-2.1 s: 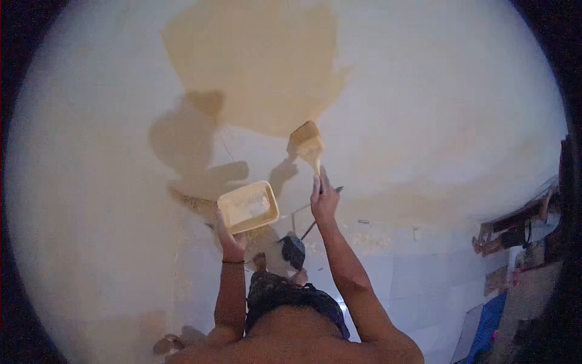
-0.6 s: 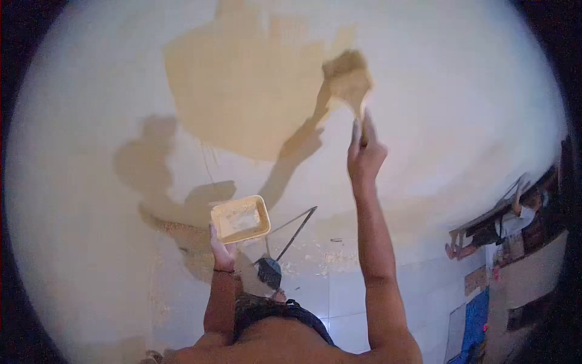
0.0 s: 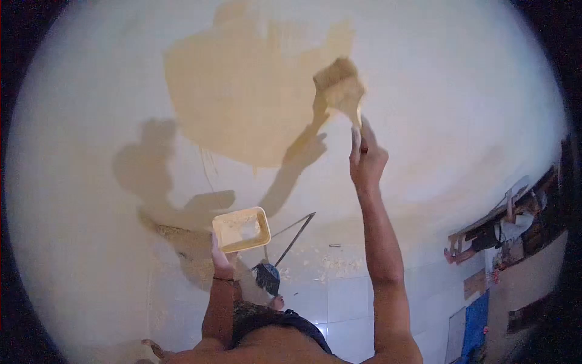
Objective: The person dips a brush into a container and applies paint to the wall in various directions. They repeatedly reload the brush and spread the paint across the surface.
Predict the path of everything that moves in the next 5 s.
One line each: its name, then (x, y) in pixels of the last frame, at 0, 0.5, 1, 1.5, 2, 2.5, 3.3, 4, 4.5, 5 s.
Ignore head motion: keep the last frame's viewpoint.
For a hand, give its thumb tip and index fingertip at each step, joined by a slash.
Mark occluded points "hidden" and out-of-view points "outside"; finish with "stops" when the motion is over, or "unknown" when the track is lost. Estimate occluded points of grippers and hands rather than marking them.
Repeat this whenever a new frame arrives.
wide paintbrush: (346, 96) (331, 63) (394, 97) (405, 81) (339, 100) (364, 71) (265, 94) (287, 90) (280, 95) (283, 119)
rectangular plastic paint container: (242, 229) (240, 229) (239, 228) (244, 228) (222, 223) (221, 223) (220, 225) (215, 226) (214, 225) (224, 221)
left hand: (212, 233)/(222, 223) (209, 233)/(221, 223) (208, 229)/(218, 220) (214, 228)/(225, 218) (197, 221)/(207, 214) (195, 222)/(206, 215) (194, 226)/(204, 219) (190, 228)/(198, 222) (189, 228)/(197, 221) (202, 222)/(209, 215)
right hand: (356, 131)/(363, 117) (347, 104)/(353, 90) (404, 133)/(406, 125) (421, 115)/(419, 118) (361, 124)/(364, 131) (369, 101)/(362, 116) (268, 120)/(265, 137) (302, 110)/(304, 122) (290, 117)/(290, 129) (290, 139)/(293, 148)

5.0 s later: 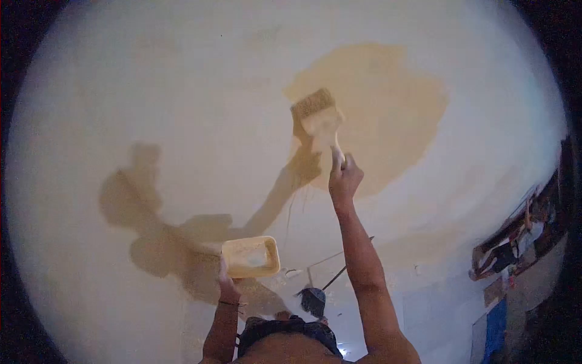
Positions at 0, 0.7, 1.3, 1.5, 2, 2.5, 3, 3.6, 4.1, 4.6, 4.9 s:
wide paintbrush: (324, 125) (307, 111) (294, 159) (298, 193) (425, 138) (428, 56) (416, 11) outside (467, 5) (469, 25) (466, 60)
rectangular plastic paint container: (251, 257) (237, 264) (230, 264) (237, 264) (274, 252) (293, 253) (302, 253) (315, 249) (329, 245) (318, 247) (315, 248)
left hand: (222, 257)/(232, 249) (210, 267)/(220, 259) (202, 268)/(214, 260) (209, 268)/(221, 259) (245, 246)/(257, 238) (260, 252)/(273, 244) (267, 254)/(281, 244) (267, 255)/(285, 242) (276, 251)/(298, 234) (273, 252)/(290, 238) (271, 252)/(289, 239)
right hand: (335, 151)/(339, 164) (318, 143)/(323, 159) (304, 186)/(312, 189) (309, 215)/(317, 220) (431, 174)/(422, 170) (449, 89)/(453, 99) (446, 38)/(456, 61) (502, 24)/(508, 52) (489, 31)/(491, 57) (486, 52)/(481, 75) (483, 90)/(479, 112)

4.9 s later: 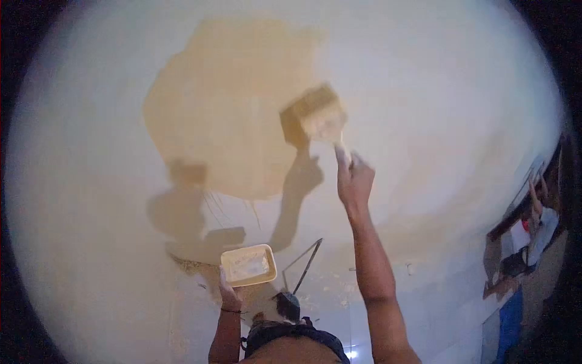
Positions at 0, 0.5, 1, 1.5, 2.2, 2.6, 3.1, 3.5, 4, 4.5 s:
wide paintbrush: (325, 123) (318, 178) (316, 171) (356, 157) (327, 207) (396, 210) (390, 158) (367, 191) (329, 214) (331, 213)
right hand: (339, 149)/(344, 164) (327, 197)/(331, 208) (319, 191)/(322, 199) (355, 178)/(351, 185) (327, 222)/(324, 233) (383, 233)/(378, 229) (383, 185)/(395, 170) (363, 217)/(374, 203) (326, 235)/(336, 224) (326, 230)/(335, 222)

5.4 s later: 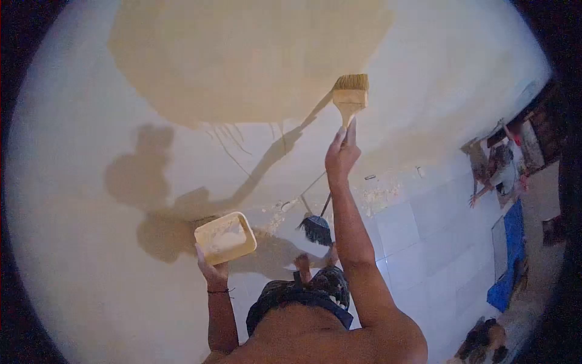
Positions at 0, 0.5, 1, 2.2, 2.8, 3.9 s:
wide paintbrush: (350, 102) (344, 109) (314, 135) (285, 140) (255, 137) (289, 138)
rectangular plastic paint container: (226, 238) (226, 239) (227, 240) (216, 247) (215, 253) (218, 253)
left hand: (195, 247)/(207, 234) (197, 248)/(208, 235) (203, 251)/(210, 239) (203, 261)/(202, 252) (200, 267)/(202, 256) (201, 266)/(204, 255)
right hand: (342, 131)/(351, 121) (338, 137)/(349, 126) (302, 155)/(312, 144) (274, 158)/(280, 153) (256, 156)/(263, 146) (300, 153)/(302, 141)

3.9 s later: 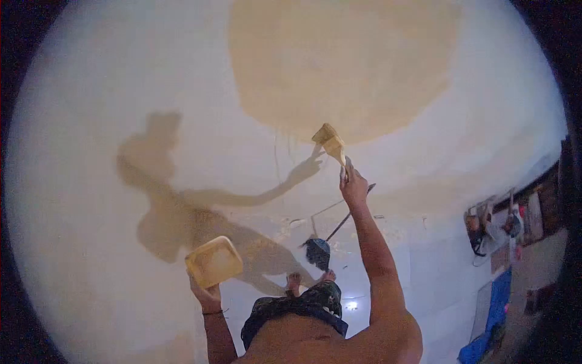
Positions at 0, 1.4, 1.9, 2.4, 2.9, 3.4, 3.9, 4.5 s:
wide paintbrush: (335, 148) (504, 69) (483, 81) (440, 121) (432, 118) (432, 142) (463, 110) (464, 79)
rectangular plastic paint container: (214, 262) (324, 246) (337, 236) (341, 234) (332, 234) (338, 231) (338, 225) (333, 224)
left hand: (189, 273)/(194, 259) (293, 264)/(297, 244) (309, 253)/(311, 236) (314, 246)/(317, 231) (305, 246)/(311, 233) (311, 239)/(315, 226) (307, 233)/(316, 220) (303, 233)/(313, 220)
right hand: (343, 170)/(348, 156) (510, 105)/(501, 111) (491, 113)/(483, 118) (449, 147)/(446, 150) (440, 141)/(437, 145) (436, 165)/(436, 167) (470, 132)/(470, 137) (474, 102)/(476, 110)

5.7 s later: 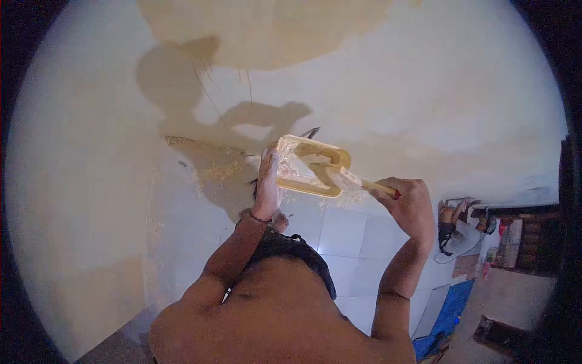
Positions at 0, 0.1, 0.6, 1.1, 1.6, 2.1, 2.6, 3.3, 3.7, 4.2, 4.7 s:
wide paintbrush: (342, 177) (334, 179) (348, 179) (365, 175) (362, 195) (368, 204) (362, 196) (359, 195) (367, 175) hidden (486, 3)
rectangular plastic paint container: (309, 166) (307, 166) (316, 167) (317, 163) (317, 164) (321, 161) (311, 163) (316, 171) (309, 169) (310, 169) (316, 165)
left hand: (273, 156)/(279, 144) (269, 156)/(274, 145) (272, 155)/(276, 143) (274, 150)/(282, 138) (273, 153)/(280, 140) (274, 154)/(283, 141) (267, 160)/(275, 149) (274, 164)/(282, 152) (267, 165)/(276, 153) stops
right hand: (377, 192)/(381, 184) (366, 190)/(370, 183) (380, 187)/(381, 179) (399, 203)/(399, 198) (396, 223)/(396, 219) (402, 223)/(404, 218) (397, 216)/(398, 215) (390, 218)/(391, 216) (385, 211)/(383, 208) (523, 71)/(522, 52) (495, 62)/(504, 46)

